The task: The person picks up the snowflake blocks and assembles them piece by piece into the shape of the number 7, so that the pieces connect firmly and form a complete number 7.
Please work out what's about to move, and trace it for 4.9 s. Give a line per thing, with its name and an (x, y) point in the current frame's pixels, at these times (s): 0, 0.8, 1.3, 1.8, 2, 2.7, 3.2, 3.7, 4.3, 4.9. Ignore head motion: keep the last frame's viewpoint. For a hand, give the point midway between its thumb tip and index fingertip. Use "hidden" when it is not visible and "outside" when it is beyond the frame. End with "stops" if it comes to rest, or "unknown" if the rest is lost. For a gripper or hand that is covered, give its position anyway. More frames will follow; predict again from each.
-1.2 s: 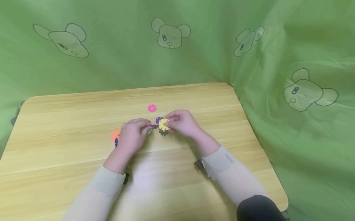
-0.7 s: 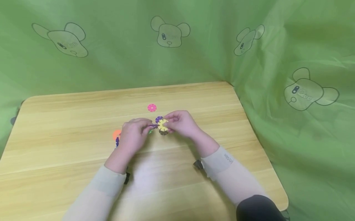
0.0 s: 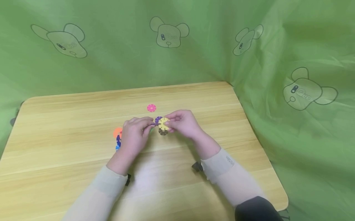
multicolored snowflake block chain: (118, 133) (116, 136) (109, 136) (108, 137) (108, 137) (110, 138) (111, 137) (111, 137) (113, 137) (114, 136)
yellow snowflake block: (164, 124) (162, 127) (155, 123) (154, 124) (155, 126) (155, 127) (156, 126) (156, 126) (158, 126) (159, 127)
brown snowflake block: (163, 131) (163, 131) (163, 131) (163, 130) (164, 130) (168, 126) (167, 123) (165, 122) (167, 123) (166, 125)
right hand: (175, 120) (172, 124) (176, 128) (172, 131) (173, 130) (179, 124) (179, 122) (178, 122) (178, 124) (178, 126)

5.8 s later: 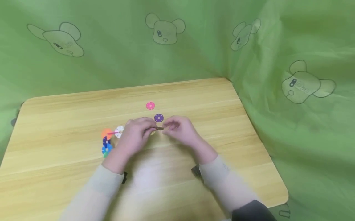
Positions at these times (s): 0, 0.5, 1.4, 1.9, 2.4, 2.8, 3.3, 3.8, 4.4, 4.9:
multicolored snowflake block chain: (107, 134) (100, 134) (99, 135) (101, 137) (102, 137) (103, 134) (105, 133) (102, 135) (88, 138) (85, 139)
brown snowflake block: (159, 128) (154, 129) (151, 125) (152, 124) (153, 125) (154, 126) (155, 128) (154, 130) (144, 127) (141, 128)
purple snowflake block: (159, 118) (159, 118) (164, 118) (164, 123) (163, 125) (163, 127) (164, 129) (161, 129) (150, 127) (148, 128)
left hand: (166, 127) (162, 128) (159, 125) (160, 124) (161, 125) (163, 126) (165, 127) (165, 128) (155, 125) (153, 126)
right hand: (173, 126) (168, 115) (172, 115) (175, 119) (173, 121) (173, 123) (174, 124) (170, 125) (164, 99) (159, 103)

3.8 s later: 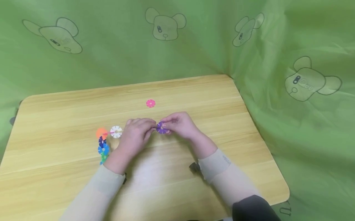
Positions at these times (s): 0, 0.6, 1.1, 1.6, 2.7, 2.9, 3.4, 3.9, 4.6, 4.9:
multicolored snowflake block chain: (101, 134) (88, 137) (85, 138) (86, 140) (85, 140) (86, 140) (91, 139) (93, 140) (95, 139) (95, 142)
brown snowflake block: (155, 128) (144, 125) (142, 126) (142, 126) (140, 123) (142, 122) (144, 121) (145, 121) (148, 122) (150, 124)
purple snowflake block: (161, 128) (150, 125) (148, 126) (147, 126) (145, 123) (147, 122) (150, 121) (152, 122) (154, 122) (156, 124)
pink snowflake block: (150, 104) (150, 104) (148, 105) (149, 104) (159, 106) (163, 109) (163, 117) (163, 118) (164, 119) (164, 121)
left hand: (165, 127) (156, 124) (153, 125) (153, 125) (151, 122) (153, 122) (156, 121) (157, 121) (160, 122) (161, 123)
right hand: (171, 123) (164, 97) (160, 101) (160, 104) (168, 104) (173, 107) (173, 117) (173, 118) (173, 120) (174, 122)

